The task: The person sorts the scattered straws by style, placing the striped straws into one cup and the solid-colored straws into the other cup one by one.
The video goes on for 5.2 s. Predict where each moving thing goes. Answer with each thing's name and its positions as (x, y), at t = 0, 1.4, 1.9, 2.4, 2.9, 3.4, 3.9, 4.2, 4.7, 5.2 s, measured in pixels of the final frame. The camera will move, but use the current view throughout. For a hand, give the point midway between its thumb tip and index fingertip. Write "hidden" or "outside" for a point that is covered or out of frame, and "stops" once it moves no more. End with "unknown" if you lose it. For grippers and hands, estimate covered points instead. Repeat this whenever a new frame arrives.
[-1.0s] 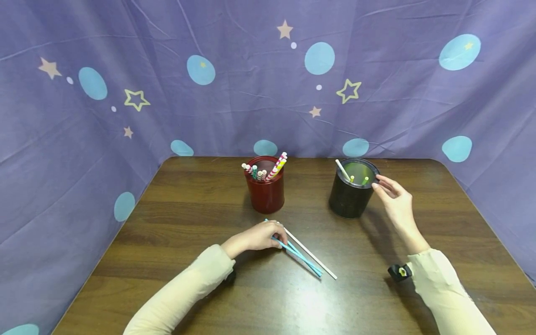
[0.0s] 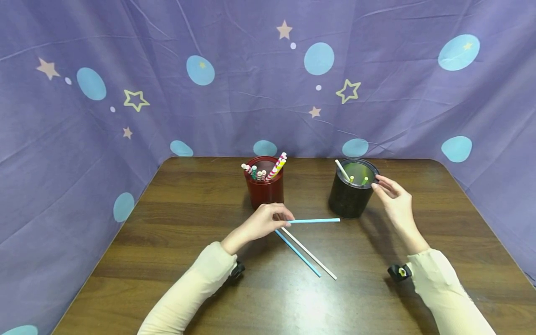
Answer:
solid blue straw: (306, 221) (310, 181) (315, 166) (319, 153) (327, 151) (335, 156) (340, 159) (347, 177) stops
left hand: (286, 222) (301, 190) (310, 175) (317, 163) (324, 157) (331, 160) (335, 162) (334, 165) (328, 179) (321, 193)

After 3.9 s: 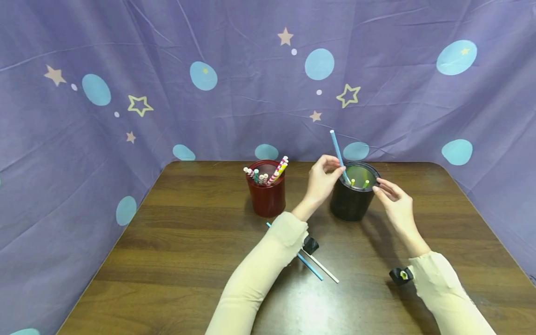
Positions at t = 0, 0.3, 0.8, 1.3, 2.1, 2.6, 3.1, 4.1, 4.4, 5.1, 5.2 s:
solid blue straw: (341, 162) (348, 181) stops
left hand: (336, 165) (335, 168) (329, 182) (323, 195) (306, 212) (299, 225) (295, 236) (286, 248) stops

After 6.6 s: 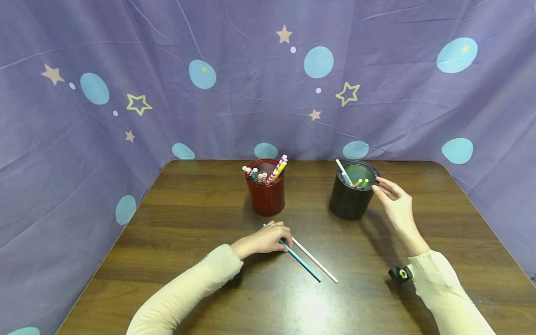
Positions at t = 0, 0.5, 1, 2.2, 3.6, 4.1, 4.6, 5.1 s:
solid blue straw: (292, 252) (299, 249) (306, 239) (309, 189) (323, 152) (332, 153) (336, 158) (345, 177)
left hand: (283, 251) (286, 245) (291, 237) (301, 195) (318, 154) (327, 155) (331, 159) (332, 166)

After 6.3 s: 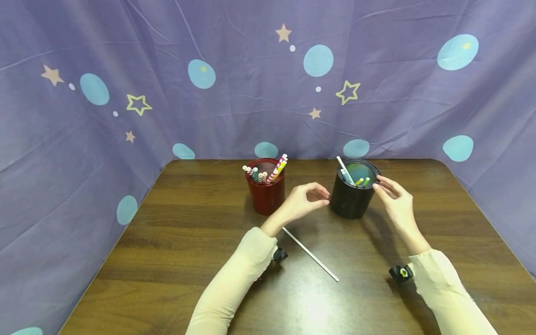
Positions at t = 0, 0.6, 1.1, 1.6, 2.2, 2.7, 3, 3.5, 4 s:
left hand: (322, 199) (315, 221) (310, 236) (307, 245) (304, 253) (301, 254) (302, 255) (301, 256) (308, 249)

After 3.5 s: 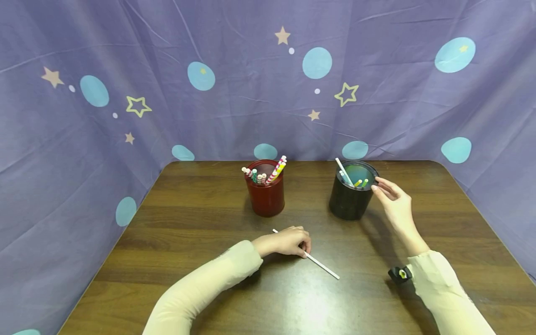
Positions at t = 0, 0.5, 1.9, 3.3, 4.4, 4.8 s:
solid white straw: (306, 254) (314, 248) (318, 222) (325, 175) (340, 161) (344, 169)
left hand: (300, 257) (307, 250) (311, 224) (319, 176) (334, 160) (337, 166)

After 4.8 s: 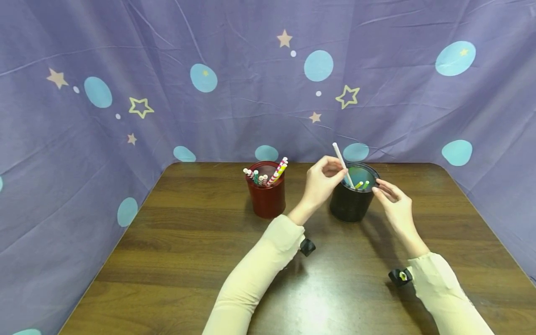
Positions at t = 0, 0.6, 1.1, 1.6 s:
solid white straw: (345, 170) (348, 175) (349, 182) (349, 182)
left hand: (338, 168) (341, 171) (335, 179) (322, 187)

